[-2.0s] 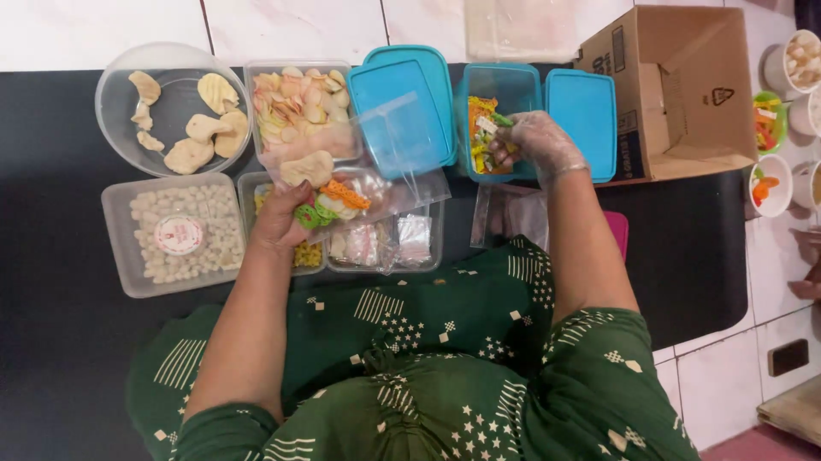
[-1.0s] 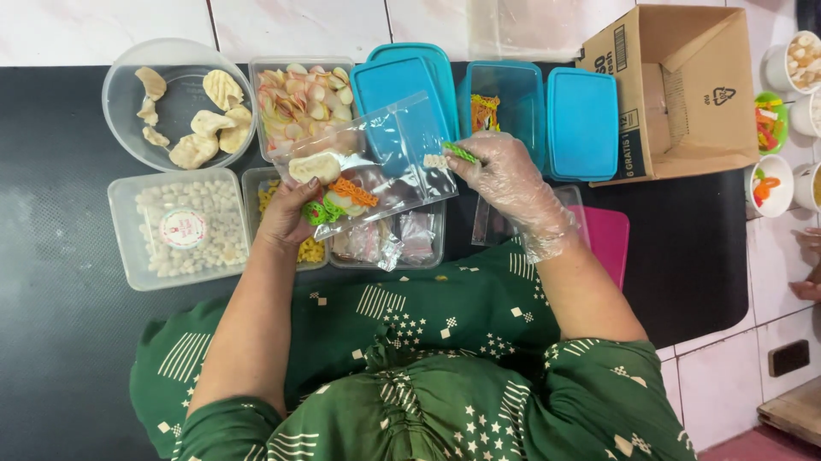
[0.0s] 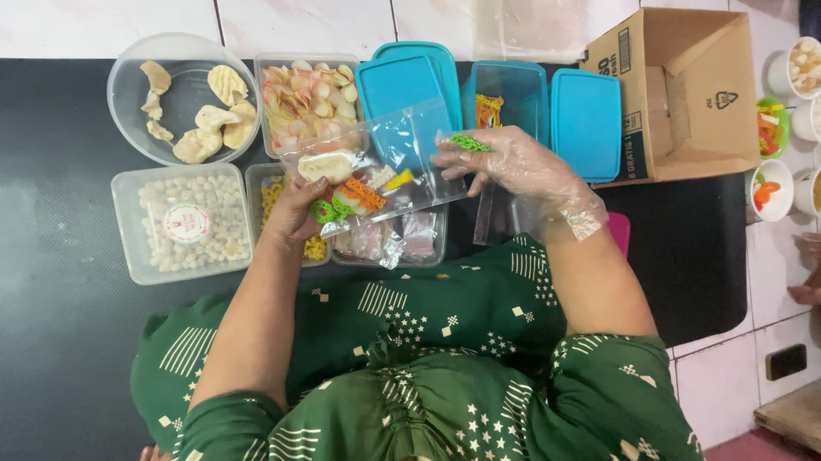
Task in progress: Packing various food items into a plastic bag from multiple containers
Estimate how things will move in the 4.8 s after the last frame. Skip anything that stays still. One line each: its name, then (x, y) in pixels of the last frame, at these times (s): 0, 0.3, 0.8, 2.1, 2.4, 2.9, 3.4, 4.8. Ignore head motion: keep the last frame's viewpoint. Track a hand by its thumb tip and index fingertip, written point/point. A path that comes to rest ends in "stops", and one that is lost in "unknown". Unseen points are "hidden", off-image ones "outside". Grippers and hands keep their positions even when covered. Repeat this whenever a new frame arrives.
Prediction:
clear plastic zip bag: (372, 166) (367, 170) (372, 172) (254, 113) (258, 112) (300, 148) (359, 174) (411, 204)
blue rectangular lid: (407, 111) (407, 111) (407, 111) (406, 104) (412, 108) (536, 99) (546, 135) (588, 197)
green spiral cracker: (470, 143) (487, 129) (434, 182) (285, 144) (283, 147) (325, 171) (384, 208) (436, 226)
yellow spiral cracker: (399, 181) (381, 184) (386, 191) hidden hidden hidden hidden hidden
white spiral cracker: (381, 177) (373, 175) (381, 181) (272, 137) (271, 140) (312, 161) (377, 196) (427, 217)
left hand: (333, 181)/(332, 157) (325, 179)/(324, 153) (331, 181)/(336, 158) (201, 165)/(228, 137) (196, 167)/(226, 136) (237, 177)/(267, 148) (300, 202)/(316, 168) (368, 241)/(371, 202)
right hand: (456, 157)/(436, 144) (477, 145)/(468, 121) (451, 177)/(435, 169) (414, 160)/(416, 164) (433, 135)/(435, 146) (508, 131)/(509, 136) (505, 168)/(503, 163) (566, 177)/(588, 138)

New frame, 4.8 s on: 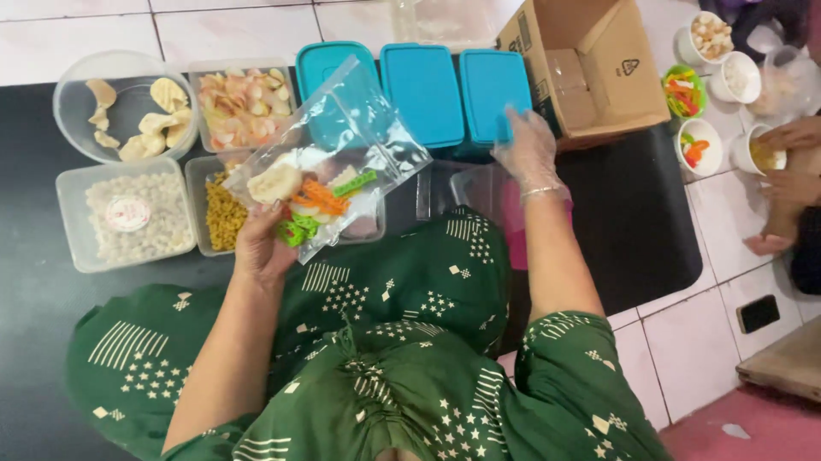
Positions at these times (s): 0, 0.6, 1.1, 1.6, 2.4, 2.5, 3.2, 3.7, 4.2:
clear plastic zip bag: (327, 164) (313, 161) (312, 159) (328, 171) (336, 169) (339, 169) (337, 167) (339, 170) (343, 173)
blue rectangular lid: (495, 96) (505, 68) (420, 78) (408, 77) stops
green spiral cracker: (354, 183) (338, 179) (334, 179) (348, 192) (355, 187) (358, 187) (358, 185) (360, 188) (364, 190)
white spiral cracker: (344, 175) (327, 174) (323, 171) (338, 183) (344, 180) (349, 180) (348, 178) (350, 181) (354, 184)
left hand: (288, 199)/(291, 167) (269, 200)/(272, 166) (265, 196)/(269, 160) (277, 201)/(282, 166) (289, 197)/(296, 166) (292, 196)/(298, 165) (293, 190)/(299, 161) (295, 194)/(301, 164) (300, 198)/(302, 166)
right hand: (494, 148)/(507, 111) (517, 115)/(523, 117) (423, 122)/(419, 118) (472, 101)/(471, 93) (459, 107)/(464, 112) (459, 109)/(458, 115) (468, 113)/(473, 100) (461, 103)/(467, 103) (490, 116)/(491, 121)

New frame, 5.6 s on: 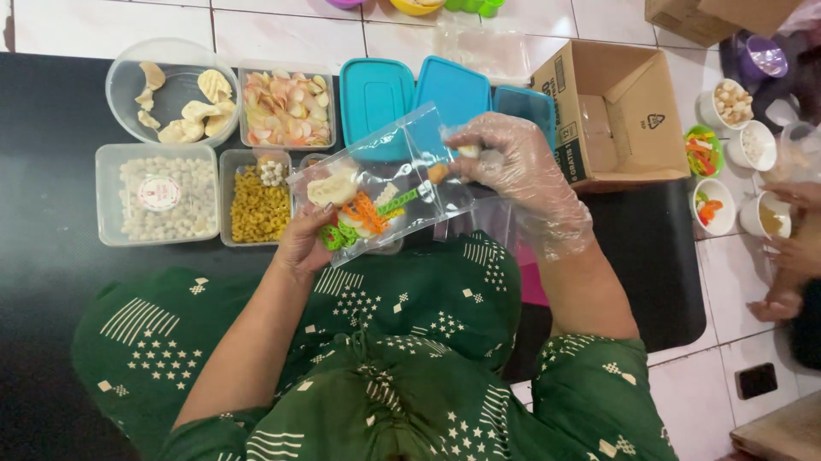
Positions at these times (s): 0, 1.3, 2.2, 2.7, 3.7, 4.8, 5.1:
clear plastic zip bag: (380, 187) (366, 189) (378, 187) (382, 190) (412, 207) (406, 200) (405, 211)
green spiral cracker: (398, 201) (370, 206) (382, 204) (386, 206) (419, 221) (414, 208) (412, 213)
yellow spiral cracker: hidden (369, 218) (380, 215) (384, 216) (415, 231) (410, 220) (413, 231)
small round beige snack pieces: (452, 160) (346, 188) (359, 185) (363, 186) (397, 204) (395, 195) (396, 209)
left hand: (336, 206)/(342, 176) (314, 207)/(323, 179) (332, 202)/(338, 174) (336, 203)/(342, 175) (363, 218)/(367, 193) (366, 217)/(372, 193) (368, 220)/(380, 196)
right hand: (443, 168)/(447, 145) (503, 140)/(495, 135) (494, 143)/(490, 138) (509, 159)/(516, 160) (473, 191)/(469, 172) (442, 189)/(435, 172) (431, 216)/(410, 217)

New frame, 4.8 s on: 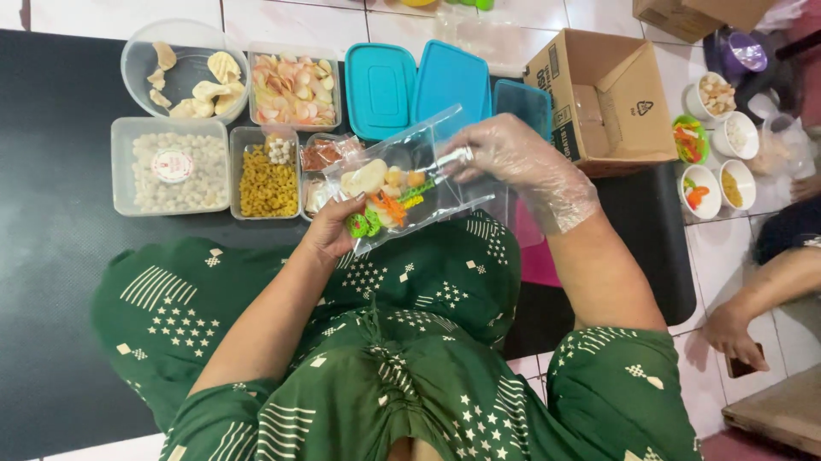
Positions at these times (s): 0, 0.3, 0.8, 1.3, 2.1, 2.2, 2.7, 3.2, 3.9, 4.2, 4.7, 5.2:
clear plastic zip bag: (408, 183) (409, 190) (405, 191) (338, 135) (320, 130) (322, 131) (359, 145) (385, 176) (396, 193) (338, 146) (193, 137) (189, 119)
green spiral cracker: (416, 191) (414, 195) (411, 203) (345, 156) (334, 141) (336, 142) (373, 160) (403, 188) (370, 169) (355, 160) (212, 139) (213, 139)
yellow spiral cracker: (412, 202) (416, 208) (410, 213) (345, 168) (335, 153) (338, 154) (372, 171) (397, 201) (371, 181) (359, 172) (224, 146) (225, 145)
small round beige snack pieces: (398, 178) (399, 187) (392, 183) (317, 143) (309, 142) (312, 143) (347, 152) (376, 178) (387, 184) (322, 146) (170, 135) (176, 131)
small white snack ball: hidden hidden hidden hidden hidden hidden (506, 105) (425, 193) (403, 220) (344, 177) (210, 158) (212, 156)
left hand: (370, 199)/(375, 178) (373, 197)/(384, 176) (364, 202)/(374, 179) (290, 171)/(302, 148) (272, 162)/(280, 136) (274, 164)/(281, 137) (314, 170)/(321, 144) (338, 191)/(345, 164) (360, 211)/(357, 177) (286, 187)/(292, 146) (154, 178)/(134, 130) (158, 172)/(145, 129)
right hand: (445, 163)/(438, 147) (436, 186)/(415, 189) (445, 180)/(413, 173) (527, 88)/(525, 84) (494, 151)/(497, 154) (498, 151)/(503, 157) (503, 101)/(513, 91) (440, 174)/(435, 172) (442, 205)/(414, 196) (443, 118)/(435, 108) (323, 169)/(315, 163) (264, 155)/(254, 150)

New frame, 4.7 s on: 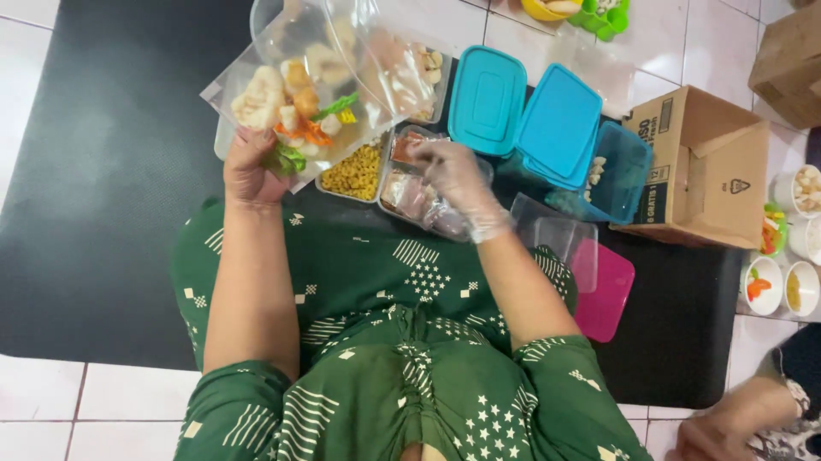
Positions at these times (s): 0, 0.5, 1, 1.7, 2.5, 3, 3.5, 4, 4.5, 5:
clear plastic zip bag: (321, 100) (320, 80) (333, 86) (347, 94) (375, 123) (374, 135) (370, 124) (307, 74) (330, 87) (357, 106)
green spiral cracker: (337, 106) (336, 106) (346, 109) (353, 114) (386, 140) hidden hidden hidden hidden hidden
yellow spiral cracker: (346, 117) (344, 115) (353, 119) (358, 125) (389, 150) hidden hidden hidden hidden hidden
small round beige snack pieces: (301, 92) (304, 89) (316, 92) (321, 101) (361, 129) hidden hidden hidden hidden hidden
small white snack ball: (330, 124) (329, 122) (338, 124) (344, 130) (375, 154) hidden hidden hidden hidden hidden
small packet of white balls: hidden hidden hidden (461, 80) (427, 102) (362, 120) (356, 135) (293, 91) (315, 101) (342, 118)
left hand: (276, 131)/(269, 77) (278, 124)/(276, 79) (285, 126)/(287, 85) (295, 129)/(296, 92) (328, 146)/(332, 113) (330, 149)/(335, 116) (315, 143)/(321, 110) (255, 116)/(263, 71) (280, 123)/(283, 85) (306, 134)/(309, 102)
right hand: (419, 161)/(414, 153) (361, 129)/(353, 121) (358, 133)/(355, 122) (468, 93)/(478, 72) (446, 112)/(439, 101) (408, 142)/(379, 133) (422, 107)/(399, 90) (363, 96)/(371, 98) (342, 106)/(355, 99) (487, 101)/(495, 86)

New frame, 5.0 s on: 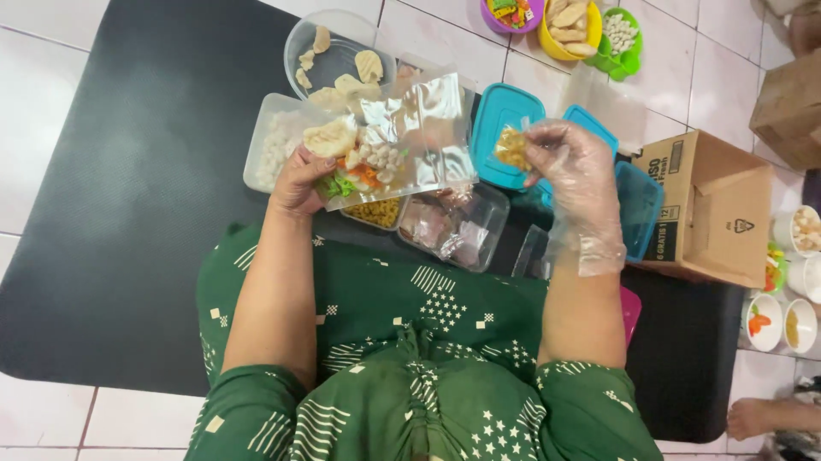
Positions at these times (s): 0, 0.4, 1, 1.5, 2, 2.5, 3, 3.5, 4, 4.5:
clear plastic zip bag: (387, 141) (411, 170) (409, 163) (405, 157) (411, 164) (407, 163) (418, 161) (410, 156) (351, 122) (333, 117)
small packet of white balls: (376, 155) (401, 178) (409, 171) (409, 161) (414, 169) (407, 171) (408, 174) (396, 168) (335, 147) (322, 148)
small packet of yellow macaroni: (513, 147) (486, 168) (431, 136) (417, 127) (427, 137) (412, 138) (415, 138) (403, 133) (329, 106) (317, 109)
left hand: (337, 166)/(341, 135) (360, 184)/(364, 156) (370, 180)/(374, 151) (370, 179)/(373, 150) (375, 183)/(378, 154) (373, 184)/(376, 152) (369, 181)/(375, 151) (362, 178)/(369, 158) (311, 165)/(316, 117) (297, 165)/(302, 120)
right hand: (520, 147)/(528, 133) (482, 167)/(502, 141) (435, 158)/(436, 131) (428, 140)/(439, 124) (451, 149)/(450, 139) (444, 153)/(423, 140) (469, 183)/(450, 171) (472, 144)/(455, 132) (492, 205)/(493, 190) (531, 191)/(554, 154)

